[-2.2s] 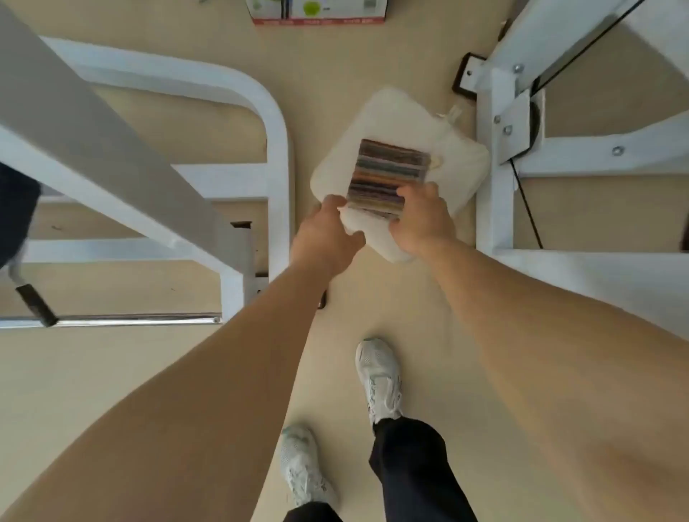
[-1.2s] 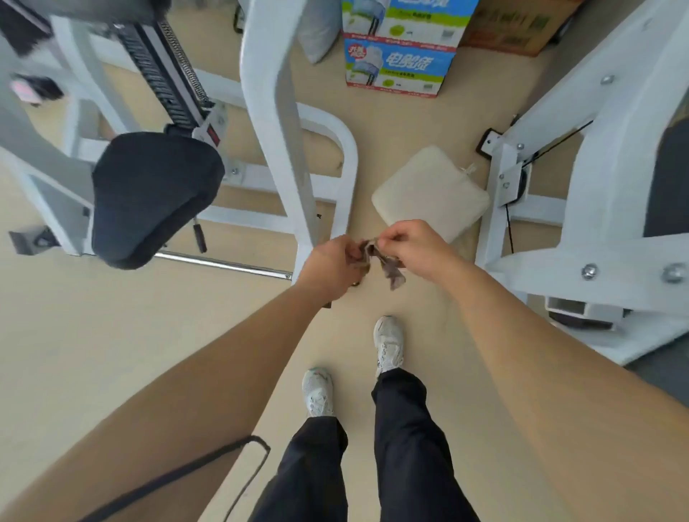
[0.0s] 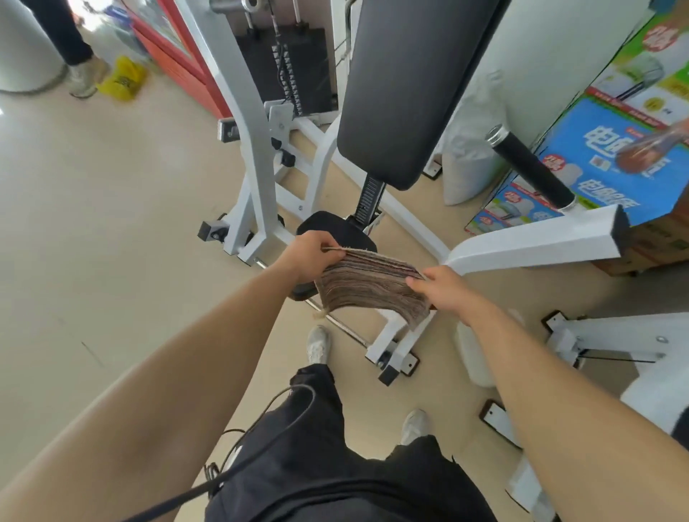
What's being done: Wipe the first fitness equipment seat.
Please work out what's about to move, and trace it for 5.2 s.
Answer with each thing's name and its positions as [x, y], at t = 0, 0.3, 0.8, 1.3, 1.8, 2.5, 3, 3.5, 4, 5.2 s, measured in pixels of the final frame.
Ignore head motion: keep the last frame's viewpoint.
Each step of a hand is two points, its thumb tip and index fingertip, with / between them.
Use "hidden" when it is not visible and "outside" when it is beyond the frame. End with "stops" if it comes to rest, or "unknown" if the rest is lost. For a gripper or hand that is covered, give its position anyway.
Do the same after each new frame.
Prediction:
striped rag: [371, 283] [342, 218] [320, 205] [321, 246] [326, 243] [346, 257] [339, 246] [322, 243] [316, 259] [342, 241]
left hand: [345, 250]/[341, 255] [312, 195]/[308, 200] [292, 209]/[294, 211] [316, 240]/[313, 226] [324, 240]/[320, 226] [343, 258]/[348, 245] [336, 247]/[333, 232] [318, 238]/[312, 225] [312, 258]/[307, 244] [344, 226]/[339, 223]
right hand: [407, 279]/[408, 288] [359, 217]/[358, 223] [339, 215]/[339, 208] [323, 250]/[334, 236] [327, 247]/[339, 236] [346, 262]/[364, 258] [341, 249]/[356, 240] [323, 241]/[334, 229] [318, 260]/[331, 247] [347, 235]/[359, 232]

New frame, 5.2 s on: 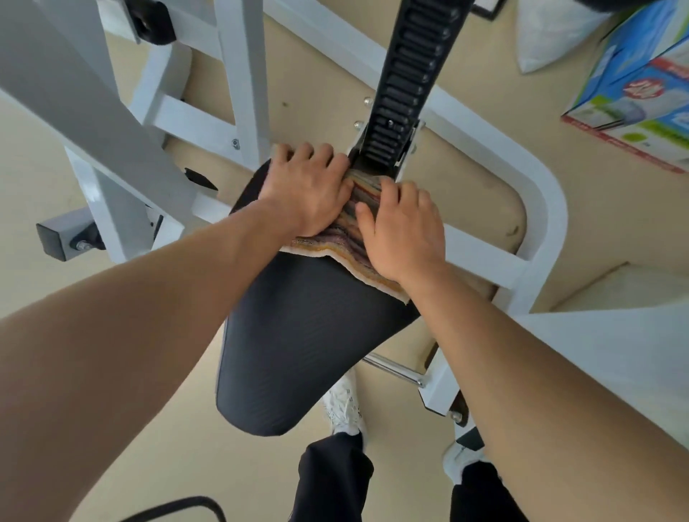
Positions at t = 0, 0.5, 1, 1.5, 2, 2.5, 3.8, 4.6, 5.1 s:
striped rag: [351, 221] [365, 228] [282, 198] [274, 204] [258, 259] [243, 366] [287, 385] [308, 369] [360, 320]
left hand: [348, 179]/[331, 169] [374, 190]/[367, 177] [264, 178]/[280, 175] [250, 183]/[272, 190] [228, 259]/[238, 236] [217, 394]/[240, 366] [280, 420]/[266, 376] [310, 386]/[330, 332] [381, 327]/[399, 281]
right hand: [363, 205]/[387, 184] [377, 215]/[399, 190] [264, 204]/[285, 160] [263, 183]/[287, 143] [237, 258]/[244, 206] [229, 399]/[225, 340] [302, 426]/[335, 377] [301, 411]/[341, 375] [393, 323]/[424, 302]

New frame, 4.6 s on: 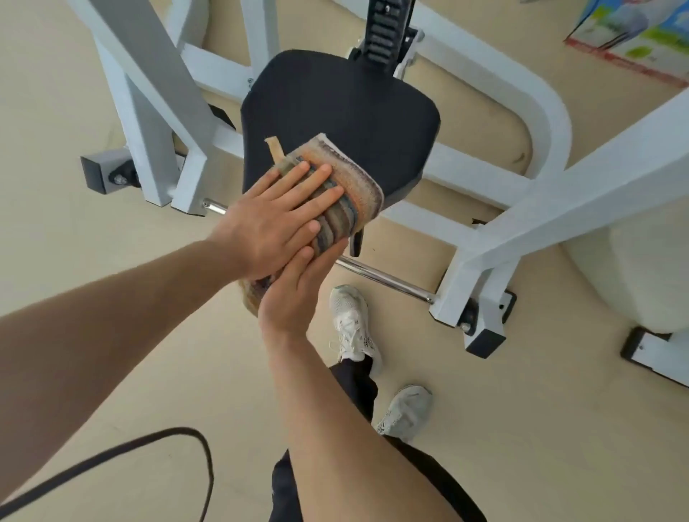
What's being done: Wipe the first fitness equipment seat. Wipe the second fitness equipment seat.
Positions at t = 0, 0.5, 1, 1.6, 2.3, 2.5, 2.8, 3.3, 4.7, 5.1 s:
striped rag: [318, 215] [363, 184] [411, 146] [404, 149] [361, 120] [348, 156] [306, 213] outside hidden hidden
left hand: [319, 224]/[336, 185] [381, 177]/[397, 142] [427, 97]/[412, 99] [420, 111]/[428, 83] [354, 100]/[349, 68] [342, 166]/[335, 140] [299, 231]/[288, 196] outside unknown
right hand: [312, 243]/[347, 232] [393, 183]/[421, 174] [435, 103]/[411, 112] [430, 98]/[423, 104] [379, 92]/[398, 73] [358, 158]/[379, 127] [318, 228]/[311, 223] outside/[530, 503] unknown

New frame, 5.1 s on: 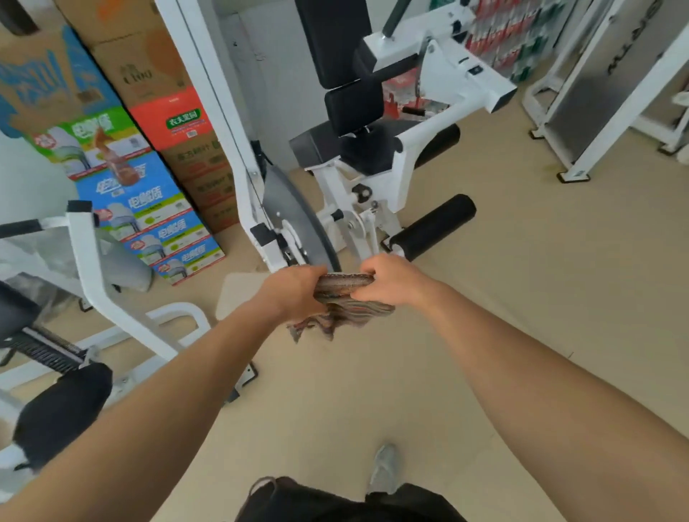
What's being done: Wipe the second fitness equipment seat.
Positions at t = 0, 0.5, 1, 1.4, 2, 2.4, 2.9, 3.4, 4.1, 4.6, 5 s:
striped rag: [342, 303] [493, 239] [575, 149] [608, 98] [580, 60] [542, 43] [485, 25] [431, 40] [383, 87] [399, 123] [373, 147]
left hand: [328, 304]/[324, 287] [478, 219]/[467, 223] [544, 147]/[542, 148] [588, 99]/[584, 103] [557, 65]/[554, 69] [527, 48]/[523, 53] [480, 36]/[475, 38] [430, 53]/[432, 49] [406, 89]/[405, 90] [408, 117]/[404, 125] [374, 142]/[368, 149]
right hand: [358, 295]/[370, 293] [495, 218]/[516, 227] [577, 140]/[584, 135] [609, 83]/[610, 85] [575, 45]/[577, 48] [541, 32]/[539, 38] [479, 21]/[487, 12] [427, 38]/[429, 39] [382, 84]/[380, 89] [402, 121]/[391, 127] [370, 144]/[357, 148]

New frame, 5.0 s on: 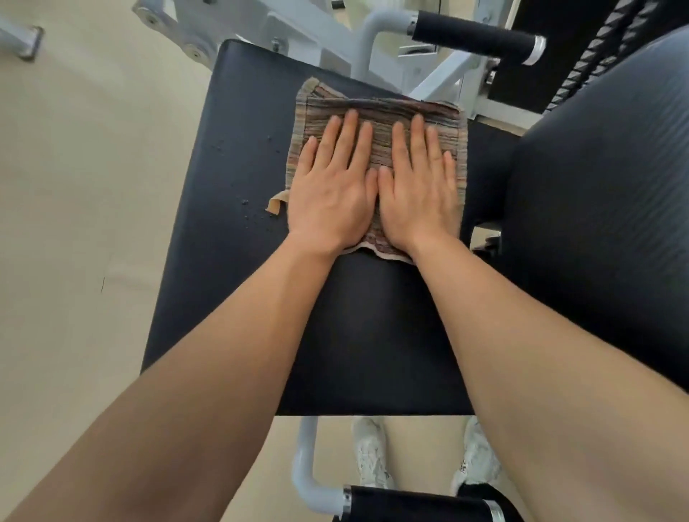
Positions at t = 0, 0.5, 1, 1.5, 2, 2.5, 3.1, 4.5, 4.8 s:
striped rag: [375, 170] [375, 178] [269, 287] [278, 117] [255, 322] [363, 182] [402, 233] [292, 95] [291, 90]
left hand: [372, 168]/[359, 126] [370, 176]/[359, 136] [257, 300]/[233, 251] [263, 117]/[248, 73] [248, 338]/[219, 292] [354, 199]/[342, 156] [399, 238]/[394, 196] [276, 46]/[262, 74] [274, 42]/[263, 74]
right hand: [388, 166]/[408, 126] [387, 175]/[407, 136] [277, 293]/[284, 241] [278, 118]/[286, 76] [268, 335]/[264, 284] [371, 197]/[394, 155] [415, 224]/[445, 189] [296, 45]/[296, 61] [295, 54]/[291, 61]

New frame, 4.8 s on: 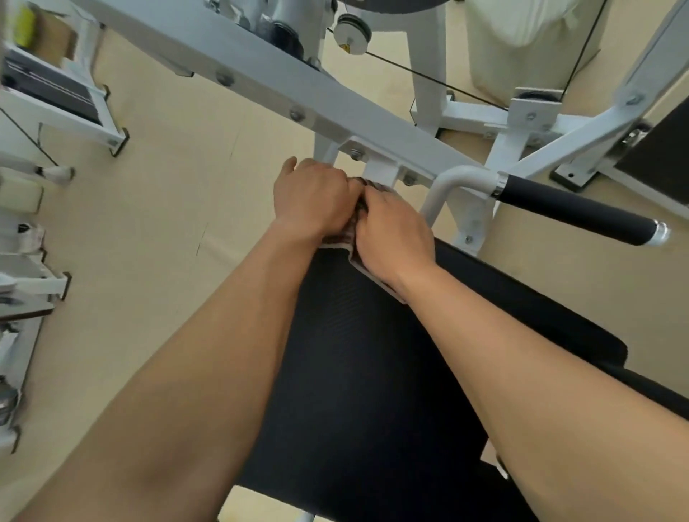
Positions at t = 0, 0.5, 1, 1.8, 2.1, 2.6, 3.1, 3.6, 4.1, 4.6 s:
striped rag: [354, 226] [396, 234] [409, 254] [588, 332] [585, 336] [542, 311] [479, 278] [401, 272] [388, 419] outside
left hand: [347, 180]/[334, 195] [377, 212]/[361, 222] [404, 209]/[385, 220] [593, 303]/[566, 316] [595, 307]/[564, 307] [546, 294]/[536, 293] [471, 276]/[477, 255] [388, 299]/[369, 250] [373, 441]/[365, 388] outside/[425, 511]
right hand: [363, 206]/[360, 199] [412, 242]/[406, 232] [423, 256]/[409, 227] [606, 328]/[596, 344] [609, 331]/[589, 341] [549, 297]/[534, 314] [495, 302]/[500, 311] [400, 314]/[434, 272] [383, 457]/[420, 424] outside

